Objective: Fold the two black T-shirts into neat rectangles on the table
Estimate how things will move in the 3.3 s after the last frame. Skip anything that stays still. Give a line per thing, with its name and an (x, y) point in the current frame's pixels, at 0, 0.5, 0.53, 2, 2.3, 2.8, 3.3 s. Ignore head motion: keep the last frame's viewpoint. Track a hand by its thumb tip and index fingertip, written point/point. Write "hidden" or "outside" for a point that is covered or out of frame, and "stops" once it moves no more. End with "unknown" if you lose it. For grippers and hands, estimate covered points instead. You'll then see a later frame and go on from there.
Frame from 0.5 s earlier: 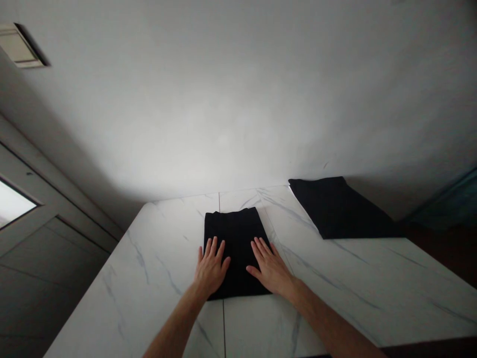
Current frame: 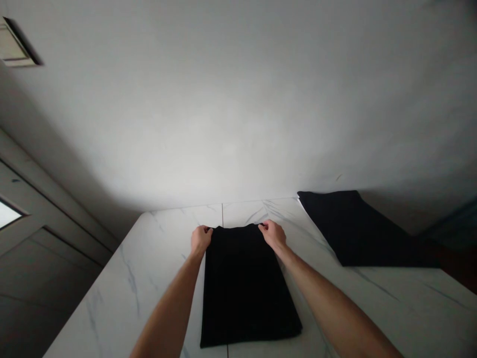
folded black T-shirt in clear bag: (244, 281) (244, 276) (244, 276) (245, 271) stops
left hand: (211, 228)/(209, 230) (209, 226)/(210, 229) (209, 226)/(209, 229) (221, 268)/(217, 251) (269, 290)/(271, 270) (288, 289)/(289, 273) (288, 289)/(289, 274)
right hand: (261, 224)/(262, 225) (261, 220)/(262, 225) (261, 220)/(262, 225) (271, 252)/(272, 237) (303, 301)/(298, 307) (295, 318)/(291, 311) (294, 322)/(296, 331)

